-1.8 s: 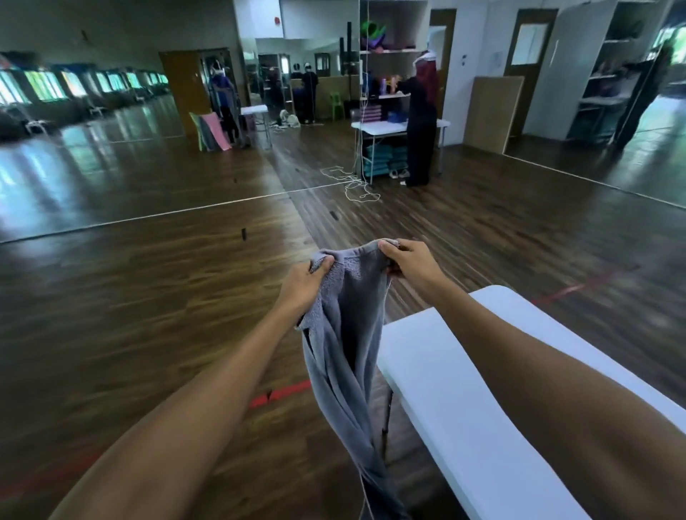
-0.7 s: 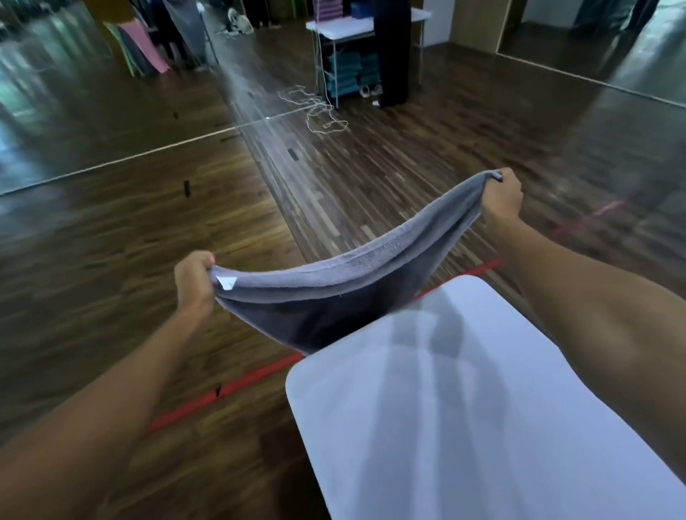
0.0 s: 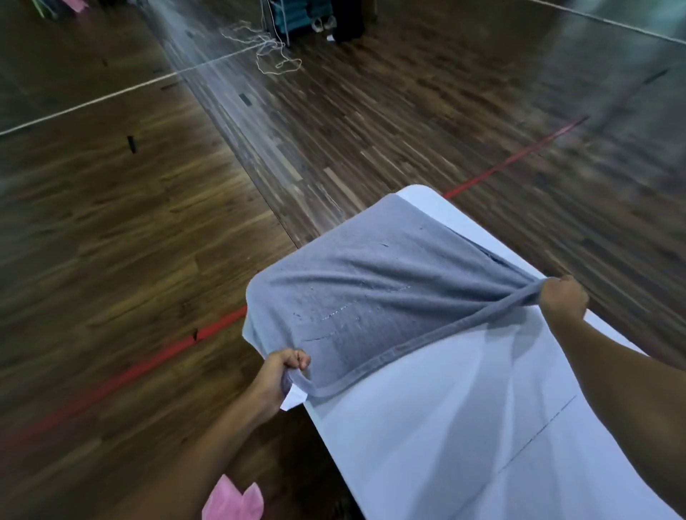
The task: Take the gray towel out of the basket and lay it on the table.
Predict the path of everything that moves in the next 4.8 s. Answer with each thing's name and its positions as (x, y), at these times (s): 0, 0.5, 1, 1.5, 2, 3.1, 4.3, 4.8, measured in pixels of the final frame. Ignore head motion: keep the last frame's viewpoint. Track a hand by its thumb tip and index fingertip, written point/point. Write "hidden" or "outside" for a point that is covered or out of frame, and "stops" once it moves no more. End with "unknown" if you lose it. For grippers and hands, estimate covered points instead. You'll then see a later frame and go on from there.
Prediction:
gray towel: (375, 289) (391, 291) (389, 282) (405, 307) (548, 496) outside outside outside
left hand: (301, 363)/(302, 367) (335, 369)/(328, 360) (351, 364)/(326, 347) (392, 407)/(349, 372) outside outside outside outside
right hand: (560, 286)/(559, 292) (519, 280)/(542, 289) (455, 273)/(457, 265) (483, 326)/(490, 296) outside outside outside outside

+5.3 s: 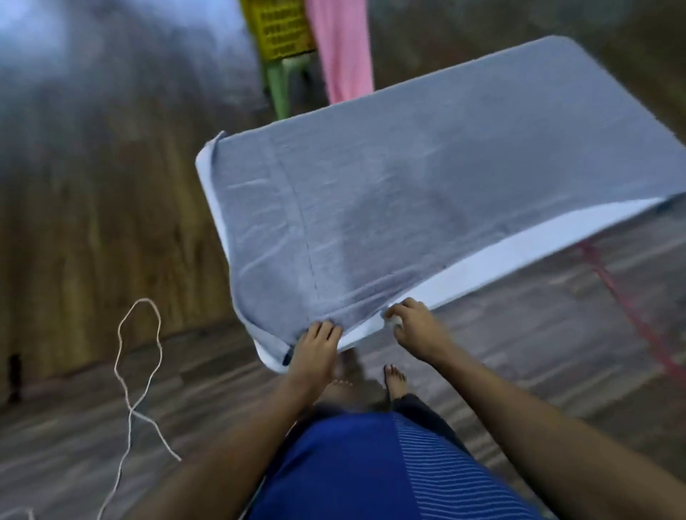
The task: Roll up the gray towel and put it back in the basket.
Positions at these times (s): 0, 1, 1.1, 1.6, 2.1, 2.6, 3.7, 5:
gray towel: (418, 182) (454, 192) (464, 189) (514, 174) (544, 153) (556, 149) (660, 112) (365, 183)
left hand: (331, 358)/(339, 339) (326, 380)/(333, 366) (330, 379)/(336, 367) (466, 302)/(471, 292) (491, 299)/(493, 282) (532, 272)/(534, 271) (643, 222)/(638, 212) (479, 344)/(480, 344)
right hand: (400, 329)/(387, 317) (433, 334)/(423, 331) (439, 332)/(427, 329) (549, 268)/(537, 255) (591, 239)/(578, 236) (614, 236)/(605, 231) outside (501, 278)/(494, 283)

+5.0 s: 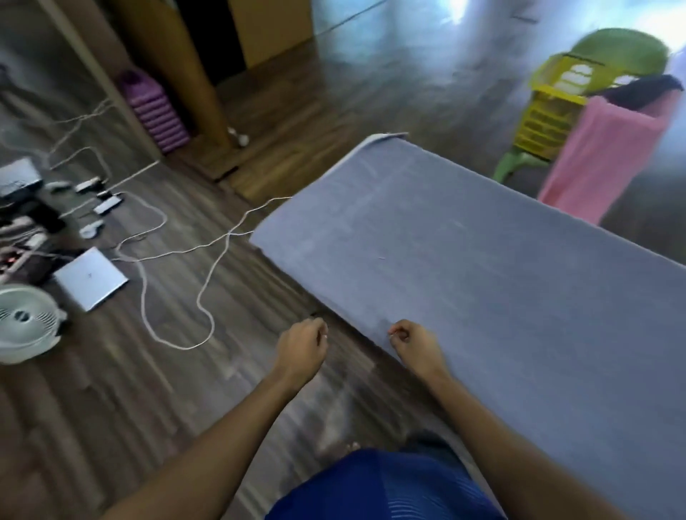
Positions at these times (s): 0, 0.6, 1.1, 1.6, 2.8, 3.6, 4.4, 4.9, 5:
gray towel: (514, 300) (514, 300) (514, 300) (514, 300) (409, 187) (407, 188) (413, 190) stops
left hand: (321, 333)/(322, 337) (220, 224)/(222, 226) (217, 151)/(221, 153) (282, 137)/(283, 143) (372, 137)/(378, 142) (359, 134)/(363, 137) (364, 136)/(375, 141) (371, 133)/(371, 136) (373, 130)/(371, 135)
right hand: (395, 340)/(388, 336) (270, 227)/(264, 229) (259, 176)/(258, 175) (284, 192)/(283, 187) (258, 218)/(269, 224) (250, 228)/(257, 230) (258, 225)/(267, 229) (266, 224)/(265, 234) (270, 228)/(268, 235)

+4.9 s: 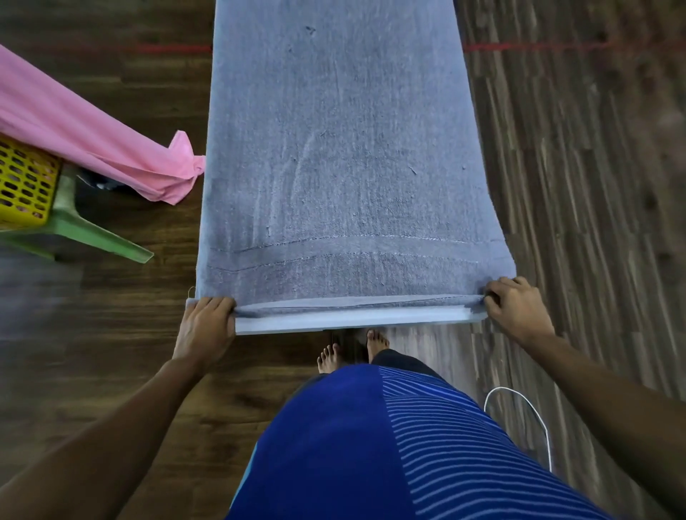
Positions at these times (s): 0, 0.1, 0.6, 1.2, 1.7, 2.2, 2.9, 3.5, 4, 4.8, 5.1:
gray towel: (345, 139) (345, 139) (342, 123) (341, 122) (339, 123) (341, 126) (342, 122) (339, 115) (336, 114) (335, 108) (337, 108)
left hand: (230, 314)/(232, 314) (227, 311)/(231, 314) (234, 307)/(234, 297) (228, 297)/(230, 302) (236, 302)/(241, 288) (235, 286)/(235, 279) (239, 274)/(239, 272) (245, 274)/(246, 277) (247, 283)/(248, 270) (252, 278)/(256, 259) (253, 262)/(257, 259)
right hand: (492, 297)/(492, 299) (491, 289)/(490, 294) (486, 305)/(484, 289) (480, 282)/(478, 279) (471, 292)/(468, 275) (480, 274)/(477, 269) (468, 266)/(466, 255) (455, 270)/(453, 259) (451, 279)/(446, 261) (452, 270)/(447, 249) (448, 250)/(443, 238)

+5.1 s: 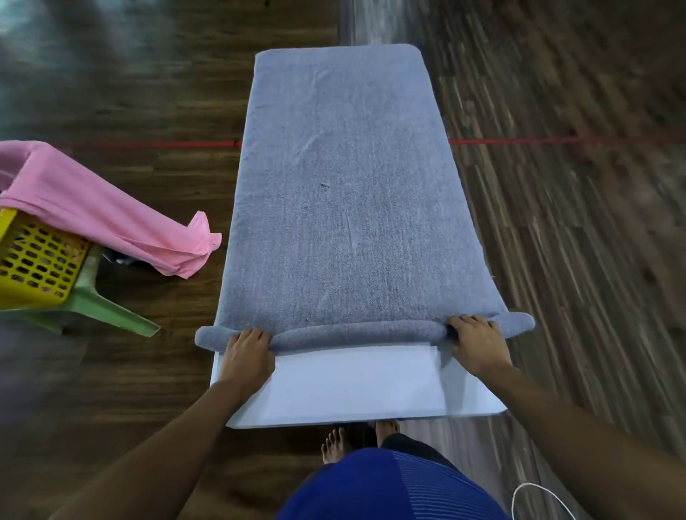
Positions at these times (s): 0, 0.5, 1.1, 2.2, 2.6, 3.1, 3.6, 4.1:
gray towel: (349, 217) (348, 222) (350, 231) (353, 231) (352, 228) (351, 228) (354, 238) (352, 249)
left hand: (265, 350)/(269, 347) (262, 354)/(266, 340) (262, 345)/(262, 339) (263, 365)/(266, 348) (255, 339)/(256, 330) (261, 334)/(266, 331) (267, 347)/(268, 333) (265, 334)/(264, 332)
right hand: (457, 339)/(451, 326) (461, 353)/(453, 333) (461, 335)/(461, 328) (462, 353)/(452, 332) (457, 324)/(456, 315) (448, 323)/(443, 311) (453, 341)/(449, 324) (451, 328)/(452, 317)

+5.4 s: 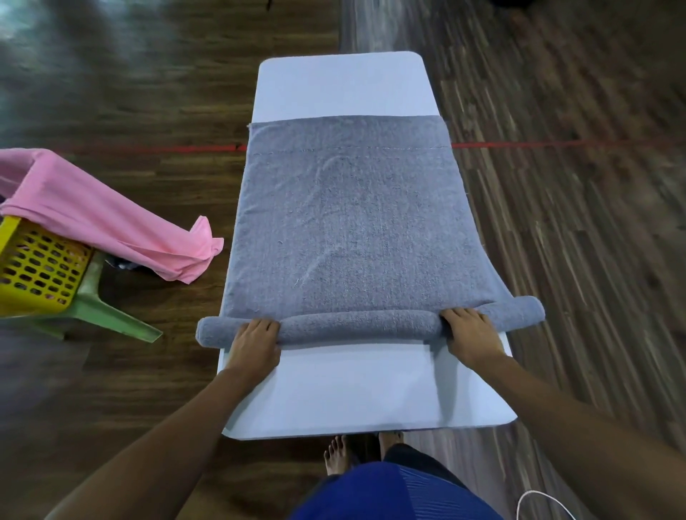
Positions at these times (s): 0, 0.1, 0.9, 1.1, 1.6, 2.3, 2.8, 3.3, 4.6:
gray towel: (357, 252) (357, 257) (358, 266) (359, 278) (359, 273) (359, 281) (362, 299) (362, 298) (364, 307)
left hand: (272, 349)/(274, 336) (276, 349)/(274, 343) (274, 356)/(276, 342) (278, 357)/(269, 362) (270, 370)/(271, 338) (268, 361)/(270, 330) (265, 343)/(263, 338) (277, 362)/(278, 341) (276, 347)/(276, 330)
right hand: (453, 336)/(443, 314) (447, 335)/(439, 318) (452, 345)/(445, 325) (447, 339)/(449, 332) (459, 358)/(452, 327) (456, 357)/(452, 332) (450, 333)/(452, 321) (456, 357)/(453, 331) (450, 342)/(446, 324)

